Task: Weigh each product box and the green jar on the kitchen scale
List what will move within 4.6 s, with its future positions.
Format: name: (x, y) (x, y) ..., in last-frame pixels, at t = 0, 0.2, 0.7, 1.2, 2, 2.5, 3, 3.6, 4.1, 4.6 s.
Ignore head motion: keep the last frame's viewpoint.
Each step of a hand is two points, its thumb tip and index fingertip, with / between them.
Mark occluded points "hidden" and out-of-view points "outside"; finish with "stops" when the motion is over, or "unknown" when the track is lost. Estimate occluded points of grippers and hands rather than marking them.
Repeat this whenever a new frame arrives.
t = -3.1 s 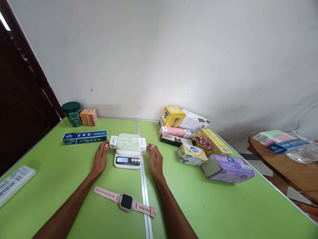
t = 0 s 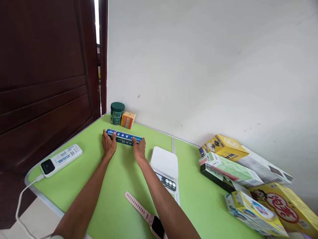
long blue toothpaste box: (124, 137) (124, 138) (169, 153) (171, 159) (171, 159) (171, 159) (181, 159) (242, 162) (230, 179) (234, 184)
left hand: (113, 132)/(104, 129) (112, 130)/(105, 129) (149, 152)/(142, 139) (144, 149)/(139, 141) (138, 146)/(138, 144) (147, 152)/(141, 141) (163, 156)/(154, 142) (229, 155)/(206, 140) (222, 158)/(201, 142) (217, 198)/(214, 177)
right hand: (134, 135)/(142, 136) (134, 133)/(143, 137) (186, 157)/(198, 154) (204, 176)/(199, 169) (198, 176)/(192, 171) (203, 180)/(196, 168) (216, 180)/(210, 166) (295, 177)/(284, 172) (273, 183)/(283, 186) (252, 174)/(255, 175)

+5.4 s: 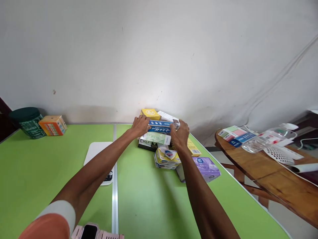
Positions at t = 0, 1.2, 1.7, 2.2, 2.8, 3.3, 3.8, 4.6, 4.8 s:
long blue toothpaste box: (160, 127) (155, 136) stops
small orange box: (53, 125) (53, 125) (57, 127) (60, 136) (73, 145) (99, 147) stops
left hand: (149, 127)/(149, 123) (41, 127)/(16, 124) (44, 121)/(28, 116) (46, 131)/(32, 127) (63, 150)/(65, 138) (92, 153)/(95, 142) (68, 149)/(79, 148) (74, 154)/(69, 141) (91, 147)/(87, 135)
right hand: (172, 124)/(176, 119) (85, 134)/(86, 130) (49, 130)/(61, 114) (55, 141)/(64, 130) (71, 154)/(78, 137) (96, 155)/(104, 132) (123, 151)/(123, 146) (122, 156)/(122, 145) (102, 161)/(111, 143)

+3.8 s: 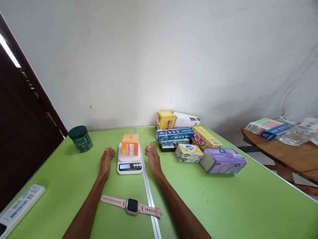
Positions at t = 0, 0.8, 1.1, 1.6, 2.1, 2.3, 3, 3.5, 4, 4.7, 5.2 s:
small orange box: (130, 145) (130, 145) (130, 143) (140, 141) (205, 169) (209, 167) (204, 166) stops
dark green lidded jar: (81, 139) (81, 139) (81, 139) (81, 139) (81, 139) (81, 139) (81, 139) (83, 138) (90, 146) (129, 139) (129, 140)
left hand: (106, 147)/(112, 148) (115, 147)/(107, 139) (127, 141)/(119, 135) (142, 144)/(134, 135) (219, 186)/(191, 157) (223, 184)/(193, 156) (102, 141)/(89, 139) (91, 143)/(79, 140) (102, 153)/(91, 147) (136, 149)/(126, 139) (106, 149)/(108, 148)
right hand: (149, 146)/(147, 144) (150, 148)/(148, 142) (136, 151)/(139, 139) (147, 151)/(148, 138) (224, 179)/(214, 167) (224, 176)/(214, 166) (145, 167)/(148, 154) (84, 149)/(94, 141) (89, 158)/(103, 145) (134, 149)/(137, 140) (149, 150)/(148, 148)

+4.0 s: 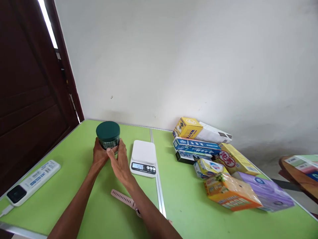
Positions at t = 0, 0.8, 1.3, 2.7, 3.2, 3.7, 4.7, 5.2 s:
dark green lidded jar: (108, 137) (149, 138) (148, 139) (148, 139) (148, 139) hidden outside (302, 233)
left hand: (118, 146)/(107, 137) (155, 150)/(144, 138) (122, 142)/(121, 142) (123, 144)/(123, 143) (127, 144)/(122, 139) unknown
right hand: (107, 148)/(119, 138) (154, 151)/(156, 141) (167, 155)/(164, 152) (164, 155)/(163, 153) (164, 155)/(162, 152) (164, 155)/(163, 148) outside (290, 231)/outside

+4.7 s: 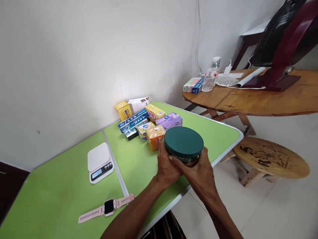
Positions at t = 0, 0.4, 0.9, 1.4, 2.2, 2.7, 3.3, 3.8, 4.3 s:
small orange box: (156, 137) (156, 137) (156, 137) (159, 141) (93, 152) (90, 155) (90, 155) (90, 155) (88, 152)
dark green lidded jar: (184, 147) (186, 135) (182, 131) stops
left hand: (196, 162)/(168, 136) (187, 152)/(171, 132) (154, 141)/(144, 132) (154, 138)/(147, 135) (87, 150)/(88, 148) (77, 157)/(80, 154) (79, 164)/(85, 165) (92, 157)/(77, 155) (98, 150)/(79, 151)
right hand: (170, 154)/(187, 140) (176, 141)/(191, 129) (178, 139)/(191, 129) (161, 147)/(163, 146) (94, 156)/(98, 154) (105, 146)/(107, 147) (113, 148)/(113, 151) (108, 151)/(108, 147) (98, 155)/(100, 148)

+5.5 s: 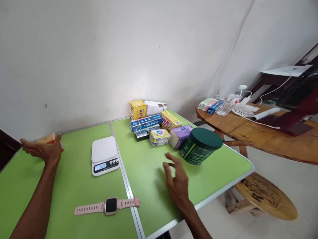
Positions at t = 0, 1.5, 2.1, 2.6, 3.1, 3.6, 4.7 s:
small orange box: (47, 141) (47, 148) stops
dark green lidded jar: (200, 146) (139, 142) (102, 139) (103, 140) (103, 140) (101, 140) (70, 141)
left hand: (67, 132)/(28, 132) (144, 158)/(128, 139) (109, 148)/(97, 139) (75, 149)/(82, 151) (82, 151)/(80, 148) (110, 149)/(92, 141) (63, 150)/(42, 148)
right hand: (166, 163)/(166, 155) (147, 151)/(143, 144) (111, 143)/(108, 138) unknown

